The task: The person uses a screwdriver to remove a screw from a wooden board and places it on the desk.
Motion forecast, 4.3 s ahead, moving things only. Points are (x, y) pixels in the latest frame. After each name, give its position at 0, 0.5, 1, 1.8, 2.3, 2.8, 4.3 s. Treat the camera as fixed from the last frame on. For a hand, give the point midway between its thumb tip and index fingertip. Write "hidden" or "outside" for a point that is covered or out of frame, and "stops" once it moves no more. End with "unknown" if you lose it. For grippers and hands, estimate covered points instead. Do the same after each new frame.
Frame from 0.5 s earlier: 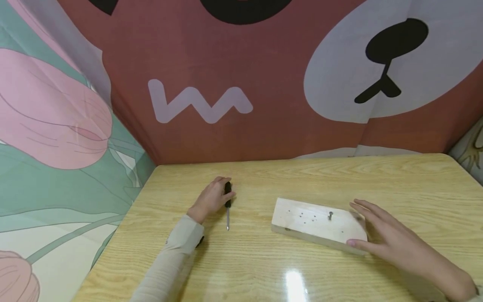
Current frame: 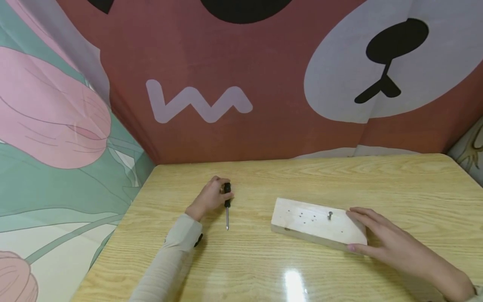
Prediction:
black-handled screwdriver: (227, 206) (227, 206) (228, 206) (231, 200) (236, 195) (241, 190) (271, 186)
left hand: (234, 188) (235, 187) (235, 187) (240, 180) (245, 175) (249, 168) (275, 166)

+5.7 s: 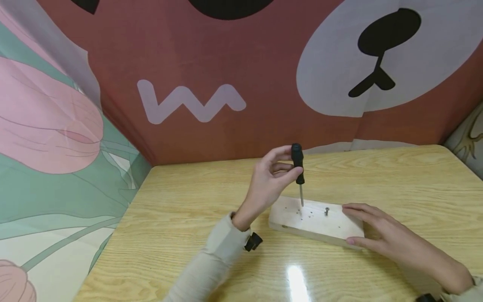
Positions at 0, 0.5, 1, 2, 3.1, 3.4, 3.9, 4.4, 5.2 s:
black-handled screwdriver: (300, 177) (313, 176) (325, 183) (329, 187) stops
left hand: (301, 160) (314, 160) (328, 167) (335, 174) stops

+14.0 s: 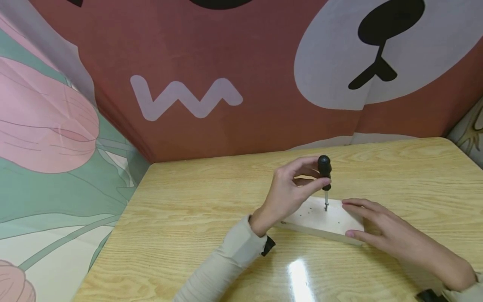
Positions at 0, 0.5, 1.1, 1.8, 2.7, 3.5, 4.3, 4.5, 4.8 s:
black-handled screwdriver: (326, 182) (320, 177) (307, 173) (297, 172) (292, 175) (285, 175) (274, 175) (270, 174) (262, 174)
small metal screw: (326, 207) (324, 206) (324, 206) (324, 206) (324, 206) (325, 206) (335, 198) (344, 193) (358, 189)
left hand: (331, 173) (322, 171) (307, 169) (297, 169) (293, 171) (283, 173) (271, 174) (267, 173) (261, 174)
right hand: (346, 219) (346, 219) (341, 215) (326, 208) (324, 207) (327, 207) (336, 199) (344, 195) (356, 190)

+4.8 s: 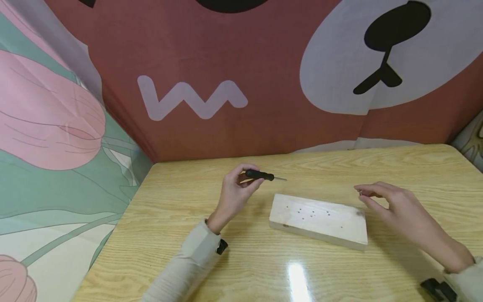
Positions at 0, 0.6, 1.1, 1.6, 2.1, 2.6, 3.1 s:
black-handled screwdriver: (266, 176) (260, 176) (255, 171) (251, 171) (251, 173) (251, 176) (252, 180)
small metal screw: (361, 194) (372, 191) (379, 187) (380, 188) (379, 193) (378, 198) (378, 200)
left hand: (264, 176) (257, 176) (252, 172) (249, 173) (247, 175) (247, 178) (247, 183)
right hand: (359, 195) (372, 193) (383, 191) (385, 190) (383, 193) (382, 200) (382, 201)

